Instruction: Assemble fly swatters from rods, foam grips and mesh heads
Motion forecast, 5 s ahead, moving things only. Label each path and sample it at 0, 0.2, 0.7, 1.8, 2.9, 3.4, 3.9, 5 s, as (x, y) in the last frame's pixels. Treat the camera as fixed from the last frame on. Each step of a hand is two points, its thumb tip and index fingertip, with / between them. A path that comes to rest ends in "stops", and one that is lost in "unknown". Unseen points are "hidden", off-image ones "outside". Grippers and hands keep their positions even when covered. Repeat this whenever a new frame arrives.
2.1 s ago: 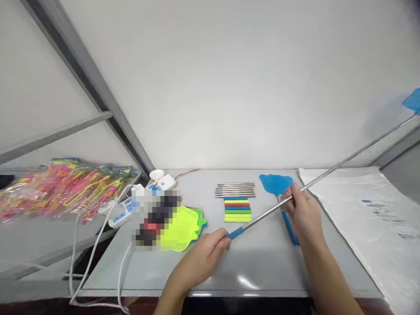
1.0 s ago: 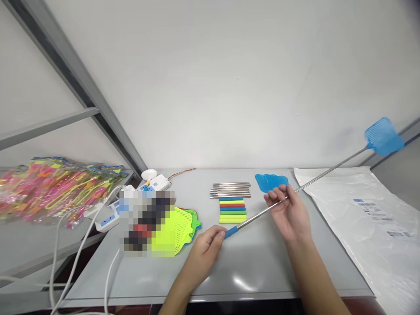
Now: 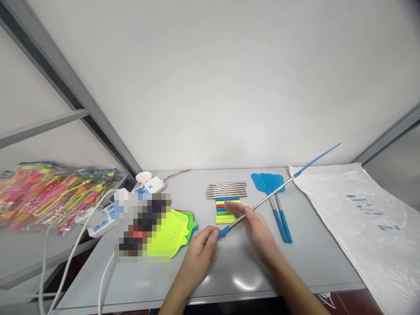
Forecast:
blue telescopic fly swatter: (279, 189) (274, 194) (250, 209) (246, 210) (303, 191) (291, 200) (287, 200) (276, 197)
left hand: (218, 233)/(222, 238) (214, 234)/(217, 243) (214, 233)/(220, 239) (216, 235)/(222, 241) (254, 224)/(260, 229) (253, 233)/(257, 234) (258, 239)/(263, 240) (274, 228)/(278, 218)
right hand: (247, 208)/(230, 205) (280, 187)/(262, 185) (251, 208)/(238, 204) (264, 193)/(266, 180) (303, 206)/(303, 203) (292, 207)/(292, 207) (278, 207)/(294, 198) (280, 204)/(278, 200)

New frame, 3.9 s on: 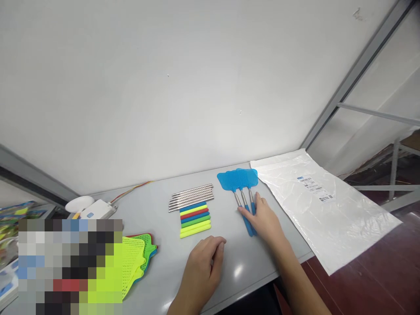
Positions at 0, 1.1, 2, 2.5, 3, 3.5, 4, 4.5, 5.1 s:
blue telescopic fly swatter: (251, 196) (236, 199) (245, 195) (223, 204) stops
blue telescopic fly swatter: (237, 199) (234, 197) (229, 197) (210, 188) stops
blue telescopic fly swatter: (243, 198) (237, 197) (238, 196) (220, 189) stops
telescopic metal rod: (192, 189) (192, 189) (192, 189) (192, 189) (193, 195) (191, 183) (223, 192) (208, 219) (195, 229)
neon yellow foam grip: (196, 232) (196, 232) (196, 232) (196, 232) (196, 232) (197, 237) (191, 249) (198, 248) (199, 246)
left hand: (222, 247)/(228, 246) (239, 229)/(243, 217) (245, 229)/(242, 214) (186, 264)/(192, 260) (176, 264)/(182, 255) (178, 253)/(186, 246) (186, 258)/(189, 249) (201, 251)/(204, 240) (200, 249)/(204, 239)
right hand: (242, 206)/(256, 192) (245, 202)/(244, 197) (250, 201)/(251, 196) (215, 199)/(214, 196) (174, 198)/(178, 197) (176, 183)/(178, 182) (232, 162)/(226, 177) (222, 183)/(214, 219) (194, 201)/(198, 230)

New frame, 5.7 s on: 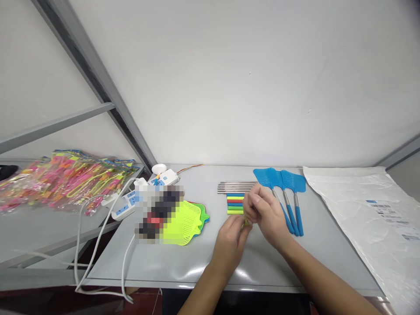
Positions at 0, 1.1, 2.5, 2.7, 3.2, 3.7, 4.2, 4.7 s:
telescopic metal rod: (255, 207) (264, 211) (268, 208) (258, 216) (249, 243) (231, 234) (164, 239) (158, 238)
neon yellow foam grip: (246, 224) (252, 235) (249, 236) (232, 241) (213, 269) (215, 264) (168, 279) (161, 275)
left hand: (248, 226)/(253, 225) (252, 232)/(256, 248) (235, 248)/(233, 271) (205, 216)/(226, 226) (183, 221)/(209, 243) (196, 227)/(214, 246) (161, 229)/(173, 248) (154, 231)/(167, 248)
right hand: (252, 194)/(256, 207) (273, 187)/(269, 209) (276, 179)/(284, 205) (265, 184)/(275, 216) (252, 214)/(263, 252) (229, 207)/(240, 240) (180, 207)/(176, 209) (187, 212)/(192, 204)

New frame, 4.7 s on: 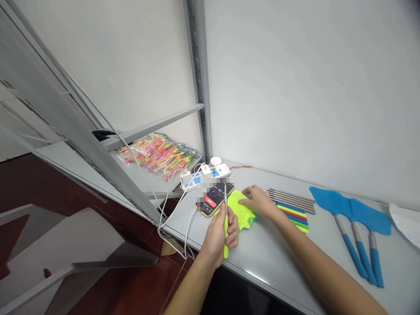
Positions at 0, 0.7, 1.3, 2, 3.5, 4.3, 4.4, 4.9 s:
telescopic metal rod: (226, 210) (284, 224) (294, 230) (290, 228) (313, 226) (338, 234) (349, 234) (342, 225)
neon yellow foam grip: (226, 239) (273, 259) hidden hidden (277, 289) (275, 303) (275, 305) (272, 294)
neon yellow mesh head: (241, 208) (322, 192) (324, 196) (314, 194) (360, 167) outside outside outside
left hand: (225, 203)/(231, 220) (287, 219)/(294, 225) (299, 228)/(301, 234) (296, 226)/(296, 237) (304, 237)/(305, 253) (320, 253)/(317, 274) (322, 257)/(315, 276) (311, 249)/(309, 268)
right hand: (239, 201)/(243, 195) (338, 194)/(332, 196) (338, 198)/(336, 197) (327, 196)/(324, 195) (346, 181)/(332, 192) (342, 223)/(327, 234) (372, 214)/(351, 224) (339, 221)/(327, 233)

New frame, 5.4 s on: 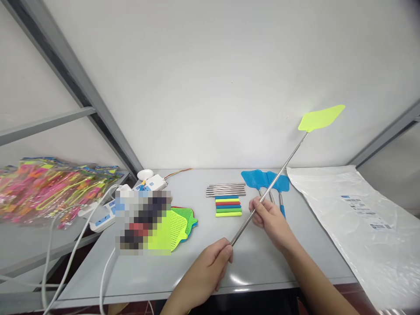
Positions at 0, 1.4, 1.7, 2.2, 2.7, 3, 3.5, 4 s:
telescopic metal rod: (262, 199) (303, 182) (306, 186) (295, 190) (275, 195) (261, 210) (242, 219) (236, 224)
neon yellow foam grip: hidden (225, 236) (228, 237) (222, 243) (214, 245) (211, 245) (218, 243) (222, 246)
neon yellow mesh head: (320, 119) (406, 110) (403, 114) (404, 111) (372, 122) (339, 155) (289, 170) (270, 175)
left hand: (231, 246)/(230, 264) (224, 234)/(225, 248) (227, 235)/(229, 250) (219, 240)/(222, 256) (213, 241)/(215, 259) (209, 244)/(212, 261) (215, 239)/(219, 258) (221, 238)/(225, 257)
right hand: (257, 197)/(252, 209) (256, 206)/(252, 214) (278, 195)/(265, 198) (246, 220)/(233, 218) (272, 197)/(262, 204) (296, 178)/(278, 178) (274, 185)/(253, 187) (276, 181)/(260, 177)

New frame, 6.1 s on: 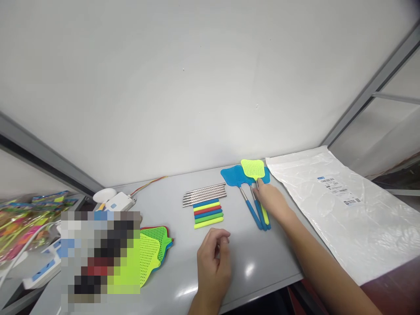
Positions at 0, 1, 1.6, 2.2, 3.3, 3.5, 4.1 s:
telescopic metal rod: (259, 192) (258, 197) hidden hidden hidden (246, 209) (246, 209)
neon yellow foam grip: (264, 214) (264, 220) (264, 224) stops
neon yellow mesh head: (253, 169) (250, 174) (251, 178) stops
telescopic metal rod: (205, 187) (205, 187) (206, 190) (225, 168) (240, 210) (234, 211) (217, 216)
neon yellow foam grip: (209, 222) (209, 222) (209, 222) (212, 227) (213, 243) (218, 248) (217, 241)
left hand: (226, 238)/(231, 239) (141, 276)/(147, 271) (179, 265)/(187, 256) (196, 243)/(200, 237) (213, 246)/(215, 242) (217, 243)/(220, 237) (217, 244)/(216, 244)
right hand: (256, 189)/(258, 182) (249, 188)/(250, 180) (201, 192)/(202, 192) (222, 167)/(220, 163) (246, 189)/(244, 212) (237, 191)/(237, 219) (203, 211)/(216, 232)

